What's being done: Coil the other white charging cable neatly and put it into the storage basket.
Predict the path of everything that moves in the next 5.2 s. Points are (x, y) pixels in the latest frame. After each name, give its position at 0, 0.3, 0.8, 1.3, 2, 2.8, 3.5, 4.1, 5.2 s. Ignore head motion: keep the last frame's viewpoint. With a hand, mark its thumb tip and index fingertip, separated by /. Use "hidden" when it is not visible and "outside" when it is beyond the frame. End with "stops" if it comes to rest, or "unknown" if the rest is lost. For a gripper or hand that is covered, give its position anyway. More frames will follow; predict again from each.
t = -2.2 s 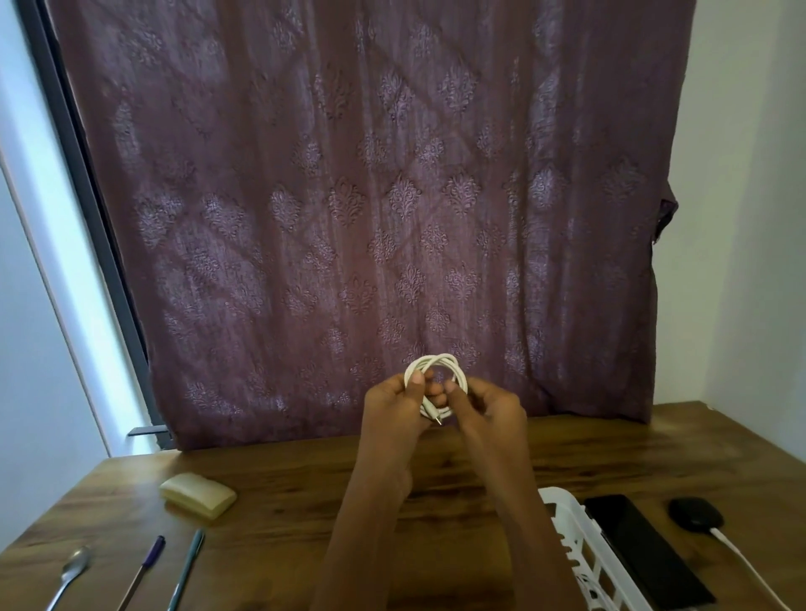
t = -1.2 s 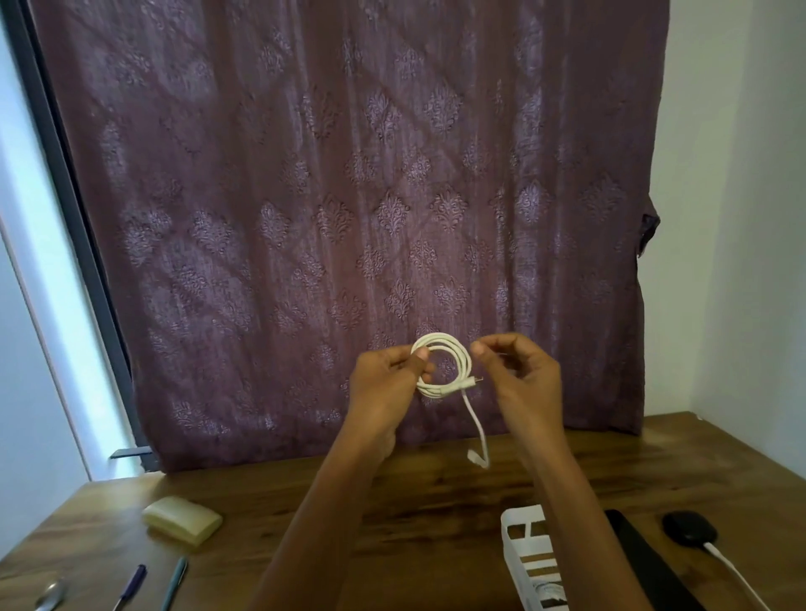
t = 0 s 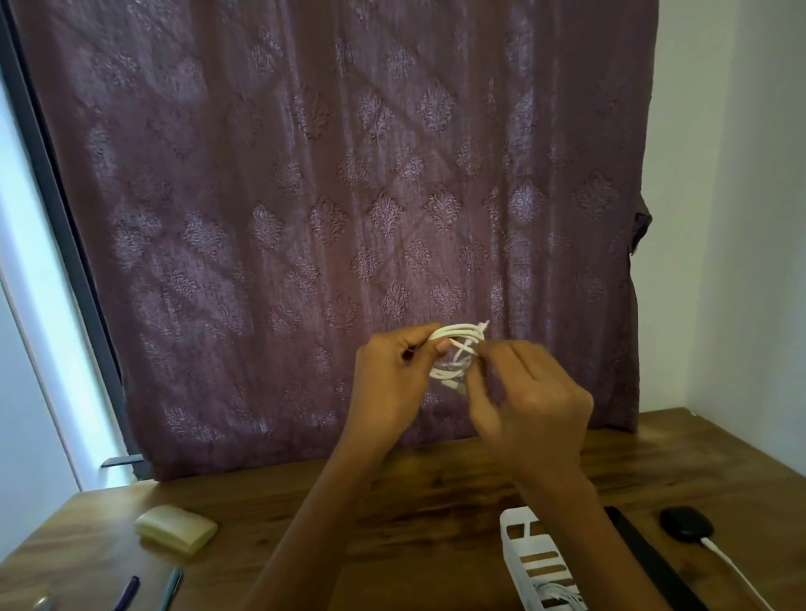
coiled white charging cable: (456, 353) (450, 353) (446, 353) (461, 371) (451, 371) (440, 367) (435, 380) (451, 397) (439, 388)
left hand: (447, 336)/(461, 320) (442, 328)/(458, 316) (431, 328)/(448, 320) (457, 365)/(462, 328) (448, 349)/(447, 331) (425, 342)/(431, 330) (421, 359)/(436, 342) (446, 383)/(455, 320) (422, 372)/(425, 357)
right hand: (476, 349)/(475, 349) (462, 343)/(469, 350) (477, 335)/(474, 335) (477, 345)/(471, 342) (457, 366)/(460, 351) (474, 342)/(483, 351) (468, 355)/(464, 362) (467, 355)/(455, 367) (451, 386)/(443, 373)

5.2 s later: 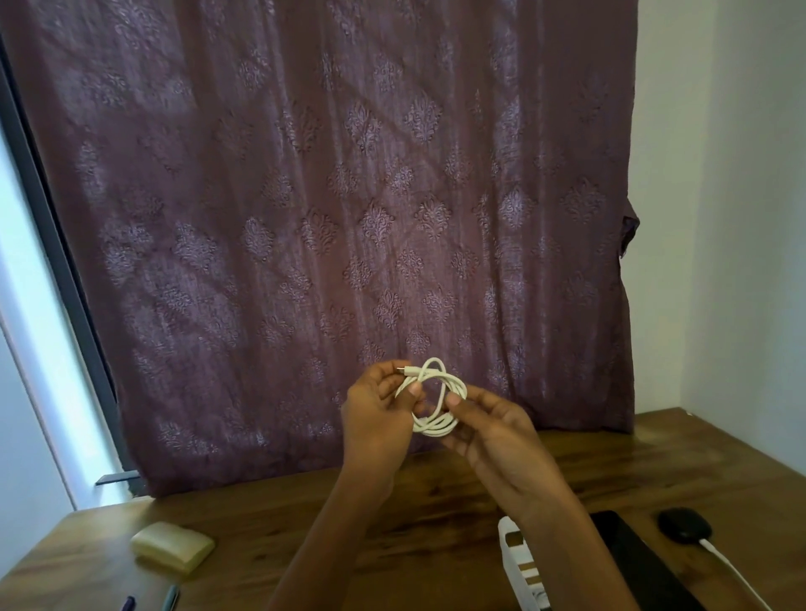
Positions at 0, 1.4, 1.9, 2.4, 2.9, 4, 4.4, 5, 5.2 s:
coiled white charging cable: (432, 399) (432, 403) (441, 408) (439, 415) (451, 419) (564, 525) (536, 540) (536, 562) (538, 568)
left hand: (415, 384)/(417, 368) (418, 395)/(419, 367) (424, 404)/(422, 376) (427, 410)/(429, 383) (437, 409)/(443, 385) (510, 512)/(510, 501) (526, 563)/(515, 535) (529, 567)/(515, 532) (529, 570)/(513, 534)
right hand: (444, 397)/(435, 383) (464, 395)/(451, 417) (480, 400)/(475, 393) (452, 417)/(485, 399) (460, 423)/(461, 412) (577, 530)/(590, 537) (550, 540)/(555, 546) (552, 562)/(558, 562) (557, 576)/(560, 573)

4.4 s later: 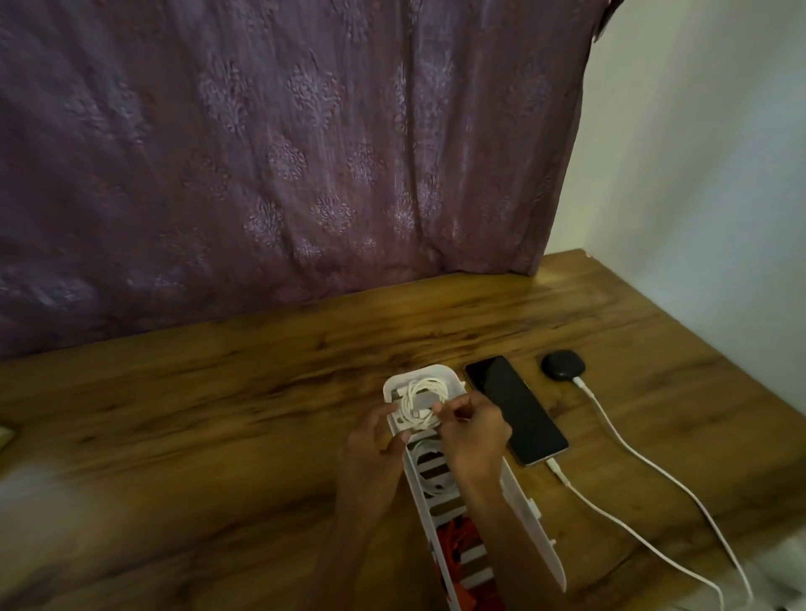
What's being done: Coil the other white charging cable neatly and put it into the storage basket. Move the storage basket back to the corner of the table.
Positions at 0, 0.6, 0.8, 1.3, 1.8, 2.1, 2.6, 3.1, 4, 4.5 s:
coiled white charging cable: (422, 403) (420, 420) (421, 425) (425, 428) (425, 428) (463, 354) (640, 269) (662, 282) (660, 287) hidden
white plastic storage basket: (461, 494) (461, 494) (461, 494) (467, 505) (472, 510) (524, 437) (703, 309) (699, 310) (678, 320) (671, 319)
left hand: (408, 427)/(400, 398) (410, 430)/(399, 397) (410, 433)/(398, 398) (420, 465)/(401, 425) (438, 521)/(428, 483) (487, 456)/(473, 410) (691, 330)/(667, 297) (703, 326)/(686, 305) (699, 336)/(662, 315) (710, 364)/(654, 331)
right hand: (437, 400)/(441, 407) (436, 415)/(442, 413) (439, 428)/(443, 422) (483, 430)/(482, 416) (524, 503)/(510, 472) (584, 436)/(576, 421) (769, 311)/(769, 306) (756, 320)/(750, 315) (735, 324)/(730, 317) (755, 335)/(746, 321)

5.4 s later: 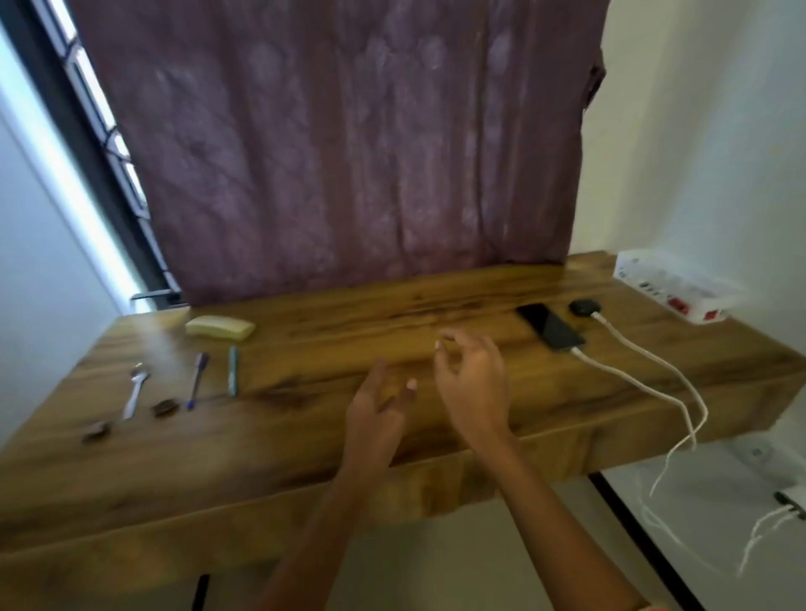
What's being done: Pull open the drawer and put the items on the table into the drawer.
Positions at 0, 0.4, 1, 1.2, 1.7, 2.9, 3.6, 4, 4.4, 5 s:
wooden drawer: (271, 517) (271, 517) (271, 517) (257, 535) (266, 553) outside (285, 601) stops
left hand: (404, 390)/(379, 361) (179, 498)/(226, 491) (153, 568)/(223, 568) (142, 557)/(204, 541) (126, 610)/(193, 597) outside outside outside (26, 521)/(51, 510) (128, 436)/(81, 418)
right hand: (431, 348)/(430, 332) (284, 468)/(292, 463) (345, 536)/(306, 555) (344, 521)/(307, 534) (349, 567)/(311, 581) outside outside outside (127, 475)/(117, 492) (206, 395)/(229, 383)

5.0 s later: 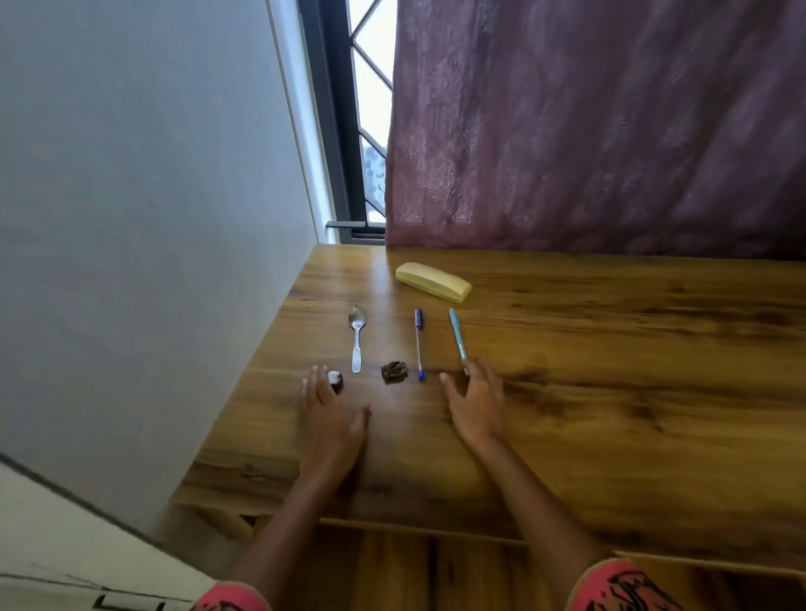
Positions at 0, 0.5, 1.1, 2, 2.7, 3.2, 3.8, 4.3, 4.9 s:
light blue pen: (458, 338) (459, 346) (513, 487) outside outside outside stops
small round metal weight with ring: (334, 379) (339, 386) (415, 531) outside outside hidden hidden hidden hidden
left hand: (367, 399)/(321, 365) (342, 391)/(335, 382) (431, 538)/(418, 514) outside outside outside (373, 508)/(372, 467) (393, 389)/(376, 360) (396, 383)/(386, 367)
right hand: (446, 370)/(463, 358) (470, 380)/(466, 371) (542, 549)/(541, 538) outside outside outside (434, 469)/(455, 445) (417, 361)/(427, 357) (433, 354)/(433, 358)

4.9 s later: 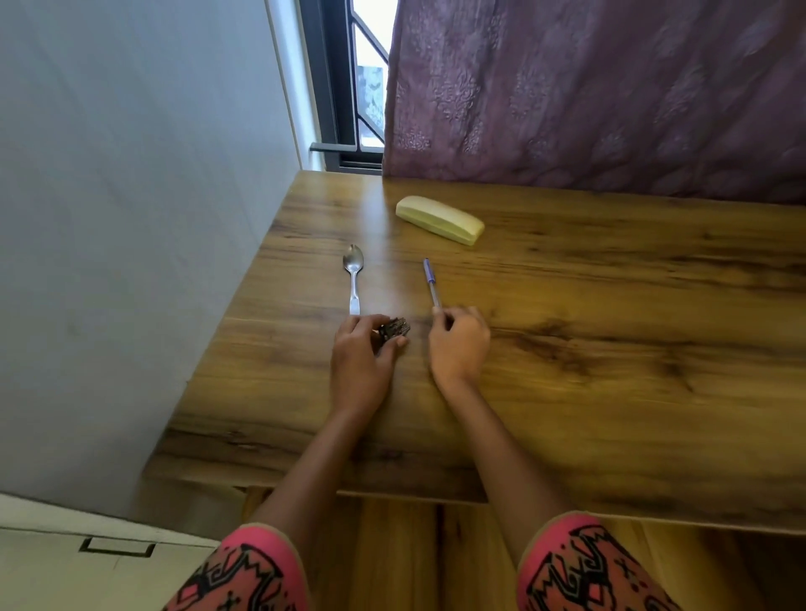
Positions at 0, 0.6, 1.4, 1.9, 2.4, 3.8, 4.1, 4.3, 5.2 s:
ballpoint pen with dark blue cap: (433, 290) (534, 509) outside outside hidden hidden hidden hidden outside
small dark hair clip: (393, 330) (457, 594) outside outside hidden hidden hidden hidden hidden
metal spoon: (354, 278) (354, 278) (354, 278) (354, 278) (354, 278) (377, 282) (372, 282) (368, 301) outside
pale yellow case: (440, 219) (440, 219) (440, 219) (440, 219) (440, 219) (433, 222) (447, 246) (453, 277) outside
left hand: (402, 336)/(389, 318) (472, 604)/(444, 577) outside outside outside (357, 289)/(355, 287) (349, 294)/(354, 287) (341, 331)/(347, 310) outside
right hand: (444, 304)/(442, 309) (536, 543)/(533, 531) outside outside outside (448, 245)/(457, 221) (462, 272)/(479, 244) (465, 307)/(489, 275) outside

